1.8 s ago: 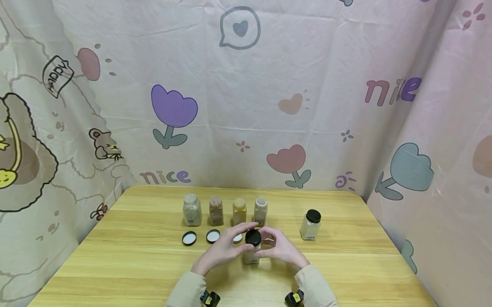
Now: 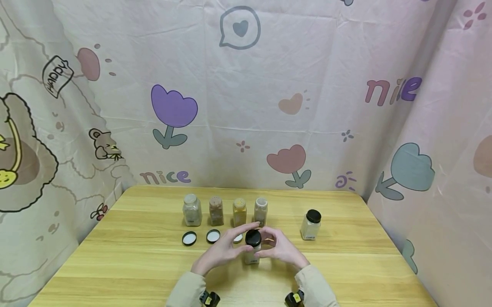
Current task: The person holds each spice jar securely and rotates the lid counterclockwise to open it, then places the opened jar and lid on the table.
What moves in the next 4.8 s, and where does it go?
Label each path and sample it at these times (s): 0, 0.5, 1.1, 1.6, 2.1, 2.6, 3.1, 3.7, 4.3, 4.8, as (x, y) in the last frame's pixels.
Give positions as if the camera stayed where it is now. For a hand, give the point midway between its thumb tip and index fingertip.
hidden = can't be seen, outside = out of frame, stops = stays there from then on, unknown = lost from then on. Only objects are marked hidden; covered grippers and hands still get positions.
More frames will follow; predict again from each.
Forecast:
glass spice jar with white powder: (252, 251) (252, 251) (252, 251) (258, 251) (266, 250) (275, 243) (278, 236) (281, 228) (281, 220) (282, 215)
black jar lid with white liner: (253, 237) (253, 237) (253, 237) (248, 232) (249, 234) (253, 238) (256, 244) (261, 250) (265, 246) (265, 242)
left hand: (251, 239) (252, 239) (254, 239) (251, 232) (251, 238) (255, 241) (257, 249) (261, 256) (264, 249) (265, 244)
right hand: (249, 249) (249, 249) (249, 249) (253, 251) (262, 251) (271, 243) (275, 236) (278, 226) (280, 217) (281, 211)

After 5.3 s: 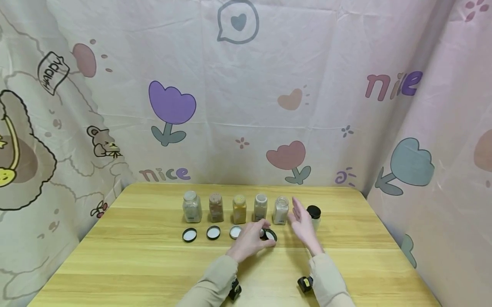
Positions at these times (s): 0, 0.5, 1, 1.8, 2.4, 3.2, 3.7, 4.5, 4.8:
black jar lid with white liner: (269, 236) (275, 237) (278, 235) stops
glass spice jar with cream powder: (314, 223) (314, 223) (314, 223) (314, 223) (314, 223) (309, 223) (308, 229) (301, 241) (292, 245)
black jar lid: (314, 211) (314, 211) (314, 211) (314, 211) (314, 211) (313, 212) (312, 218) (304, 230) (296, 234)
left hand: (269, 237) (274, 237) (276, 236) (273, 233) (273, 235) (261, 232) (257, 230) (254, 232) (254, 233)
right hand: (288, 207) (294, 206) (305, 204) (315, 205) (312, 212) (308, 221) (307, 226) (298, 238) (289, 242)

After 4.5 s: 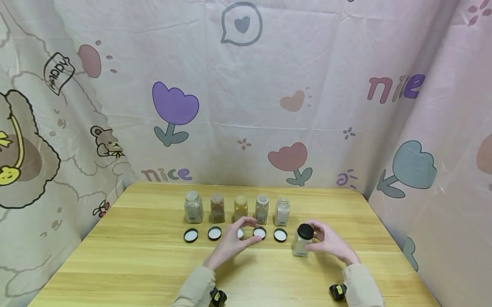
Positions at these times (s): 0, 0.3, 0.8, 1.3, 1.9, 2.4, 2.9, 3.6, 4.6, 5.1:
glass spice jar with cream powder: (302, 242) (293, 246) (279, 248) (264, 248) (256, 248) stops
black jar lid: (305, 231) (297, 235) (282, 237) (266, 236) (257, 235) stops
right hand: (300, 240) (290, 243) (275, 245) (259, 245) (252, 245) stops

